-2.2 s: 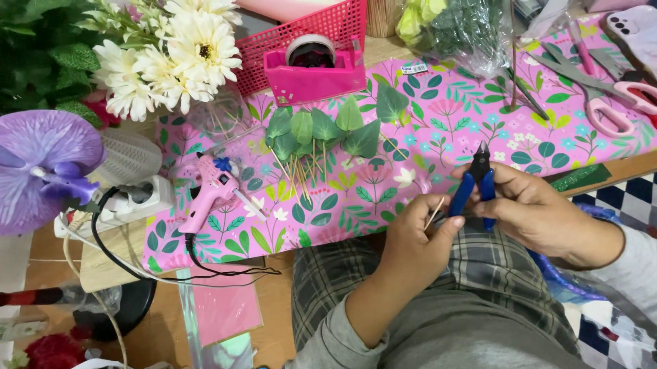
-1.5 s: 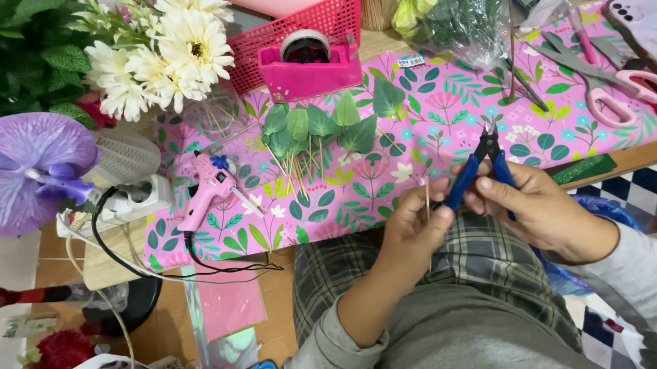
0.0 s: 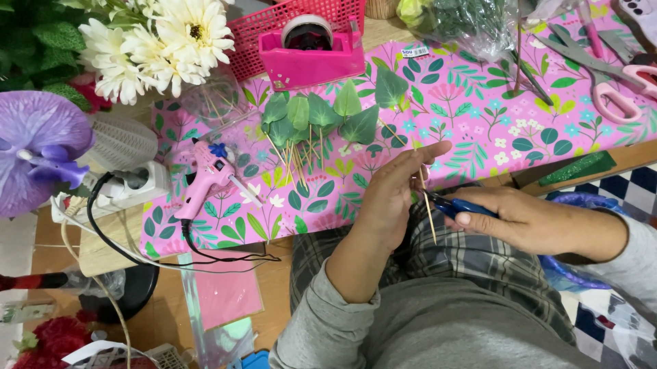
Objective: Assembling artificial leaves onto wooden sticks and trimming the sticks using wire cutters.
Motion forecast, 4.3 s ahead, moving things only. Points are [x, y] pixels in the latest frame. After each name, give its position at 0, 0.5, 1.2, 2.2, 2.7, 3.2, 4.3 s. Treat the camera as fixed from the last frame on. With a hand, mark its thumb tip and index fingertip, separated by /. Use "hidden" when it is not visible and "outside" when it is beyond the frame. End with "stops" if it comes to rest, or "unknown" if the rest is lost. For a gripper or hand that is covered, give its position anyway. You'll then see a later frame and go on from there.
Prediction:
blue-handled wire cutters: [450, 206] [451, 205] [448, 172] [435, 160] [432, 144] [457, 108] [482, 116]
thin wooden stick: [427, 205] [426, 207] [428, 175] [414, 159] [418, 166] [356, 173] [398, 219]
green artificial leaf: [390, 88] [390, 88] [390, 88] [390, 88] [390, 88] [390, 88] [382, 75]
left hand: [420, 155]/[444, 147] [421, 155]/[444, 147] [429, 174]/[425, 148] [422, 162]/[415, 124] [418, 158]/[406, 130] [362, 173]/[358, 164] [396, 212]/[389, 202]
right hand: [465, 217]/[451, 227] [464, 219]/[460, 226] [454, 183]/[448, 196] [431, 163]/[448, 185] [435, 146]/[448, 171] [460, 122]/[464, 89] [388, 85]/[394, 72]

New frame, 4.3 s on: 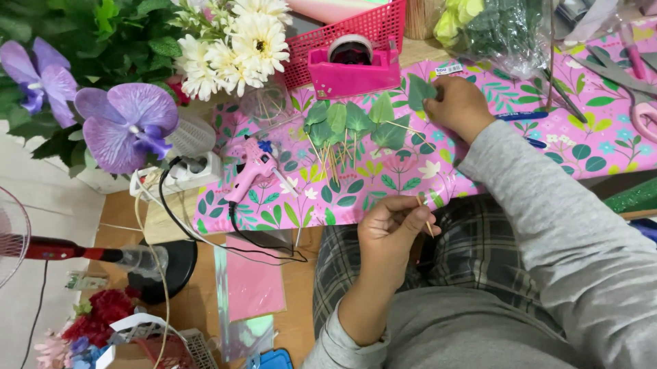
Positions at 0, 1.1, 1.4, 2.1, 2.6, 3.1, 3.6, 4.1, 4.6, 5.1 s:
thin wooden stick: [425, 216] [514, 282] [520, 290] [500, 268] [495, 276] [494, 280] [491, 279] [486, 276] [490, 283] [499, 308]
green artificial leaf: [421, 93] outside [629, 275] [570, 265] [581, 270] [591, 282] [590, 305] [589, 302] [567, 267] [573, 283]
left hand: [423, 209]/[418, 200] [516, 285]/[517, 271] [523, 293]/[520, 283] [507, 280]/[503, 279] [500, 276]/[505, 264] [500, 279]/[501, 263] [495, 273]/[499, 260] [491, 267]/[495, 255] [494, 273]/[503, 265] [512, 297]/[515, 291]
right hand: [426, 104]/[433, 93] [560, 253]/[577, 217] [544, 261]/[565, 224] [515, 269]/[514, 263] [516, 263]/[517, 258] [520, 256]/[513, 250] [524, 261]/[516, 252] [519, 259]/[514, 252] [518, 256]/[510, 249] [533, 277]/[523, 271]

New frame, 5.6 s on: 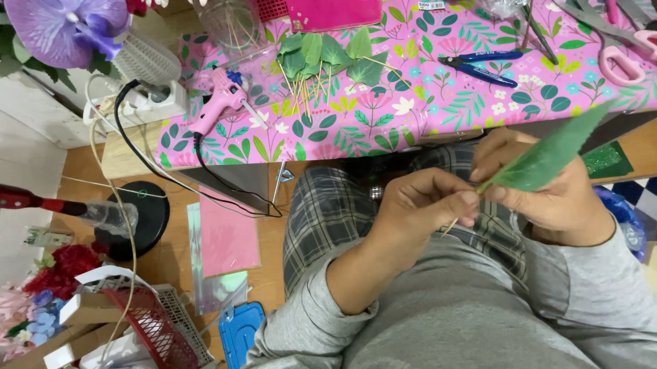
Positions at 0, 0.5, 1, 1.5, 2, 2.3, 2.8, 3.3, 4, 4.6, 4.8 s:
thin wooden stick: [459, 216] [384, 177] [334, 160] [328, 157] [330, 158] [330, 158] [330, 156] [343, 152] [402, 148] [453, 172] [455, 171]
green artificial leaf: [547, 154] [371, 98] [308, 105] [307, 105] [313, 106] [314, 106] [314, 104] [330, 89] [438, 127] [530, 136] [516, 119]
left hand: [469, 200]/[469, 197] [371, 159]/[373, 156] [320, 146]/[323, 142] [316, 144]/[320, 141] [319, 143]/[321, 141] [319, 143]/[321, 140] [320, 142]/[321, 138] [333, 136]/[334, 134] [402, 158]/[401, 152] [455, 180]/[457, 170] [451, 181]/[455, 171]
right hand: [489, 194]/[483, 180] [456, 94]/[448, 86] outside outside outside outside outside/[394, 0] outside [424, 165]/[419, 159] [462, 185]/[472, 173] [465, 183]/[472, 165]

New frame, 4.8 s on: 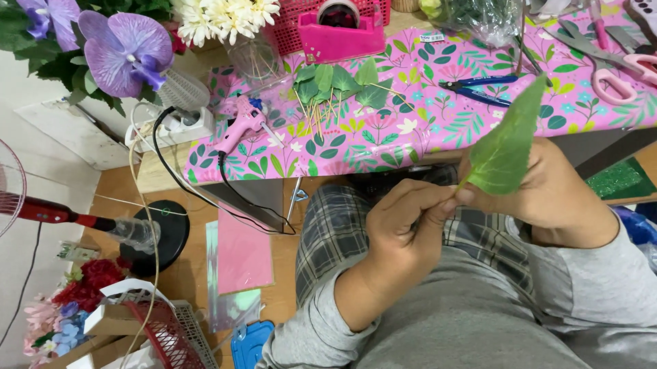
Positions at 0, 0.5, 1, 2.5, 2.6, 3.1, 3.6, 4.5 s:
thin wooden stick: [455, 192] [452, 199] [455, 207] [463, 202] [463, 203] [448, 207] [465, 207] [461, 196]
green artificial leaf: [507, 146] [508, 152] [522, 189] [530, 161] [529, 162] [507, 154] [519, 176] [484, 135]
left hand: [451, 201]/[454, 192] [448, 205]/[449, 200] [450, 213]/[452, 212] [462, 213]/[461, 201] [460, 212]/[460, 200] [454, 210]/[451, 207] [458, 212]/[458, 218] [453, 206]/[454, 197]
right hand: [466, 203]/[471, 187] [464, 204]/[471, 194] [480, 214]/[462, 188] [476, 202]/[477, 189] [475, 200]/[477, 189] [474, 210]/[465, 193] [479, 212]/[478, 202] [474, 199]/[474, 190]

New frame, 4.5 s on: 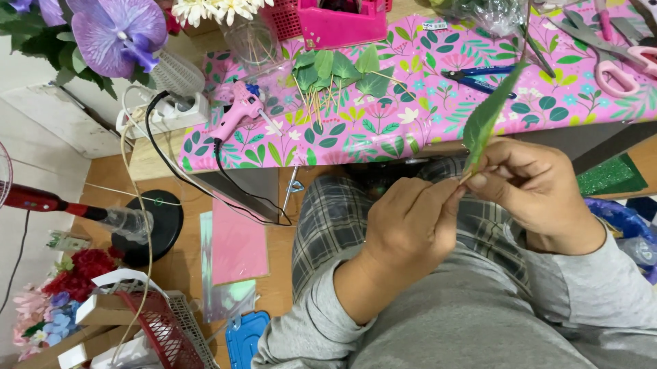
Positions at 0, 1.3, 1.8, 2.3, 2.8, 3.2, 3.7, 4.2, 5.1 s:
thin wooden stick: [462, 181] [453, 189] [455, 175] [455, 188] [462, 205] [462, 208] [462, 205] [453, 189] [459, 176]
green artificial leaf: [487, 118] [484, 121] [427, 147] [430, 143] [442, 147] [436, 146] [427, 138] [406, 133] [411, 137]
left hand: [454, 190]/[457, 179] [473, 201]/[452, 166] [441, 178]/[441, 166] [441, 179]/[441, 178] [446, 187]/[453, 178] [449, 182]/[454, 171] [444, 176]/[451, 171] [430, 165]/[437, 160] [444, 167]/[443, 158]
right hand: [475, 186]/[475, 177] [472, 183]/[466, 172] [457, 187]/[455, 177] [470, 194]/[463, 181] [475, 191]/[479, 178] [469, 184]/[472, 166] [478, 185]/[468, 182] [467, 184]/[476, 154] [452, 164]/[459, 161]

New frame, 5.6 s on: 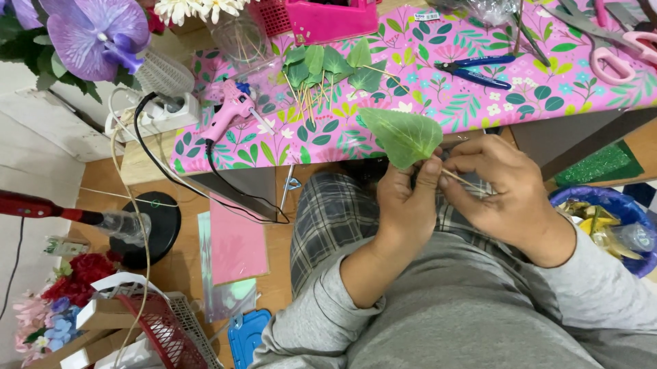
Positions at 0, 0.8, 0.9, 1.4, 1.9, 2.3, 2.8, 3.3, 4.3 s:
thin wooden stick: [460, 179] [441, 171] [443, 171] [479, 173] [463, 169] [477, 157] [477, 172] [476, 178] [498, 176]
green artificial leaf: [404, 135] [398, 136] [399, 136] [415, 147] [434, 141] [472, 114] [495, 143] [460, 139] [569, 132]
left hand: [436, 165]/[436, 152] [431, 163]/[432, 155] [432, 163]/[433, 156] [446, 170]/[444, 167] [462, 175]/[454, 155] [474, 188]/[461, 176] [476, 185]/[469, 171] [477, 190]/[472, 179] [482, 196]/[486, 182]
right hand: [445, 183]/[449, 167] [441, 170]/[445, 169] [441, 174]/[444, 172] [460, 177]/[466, 169] [475, 170]/[479, 162] [486, 159]/[482, 132] [478, 175]/[490, 127] [486, 173]/[472, 134] [486, 187]/[496, 178]

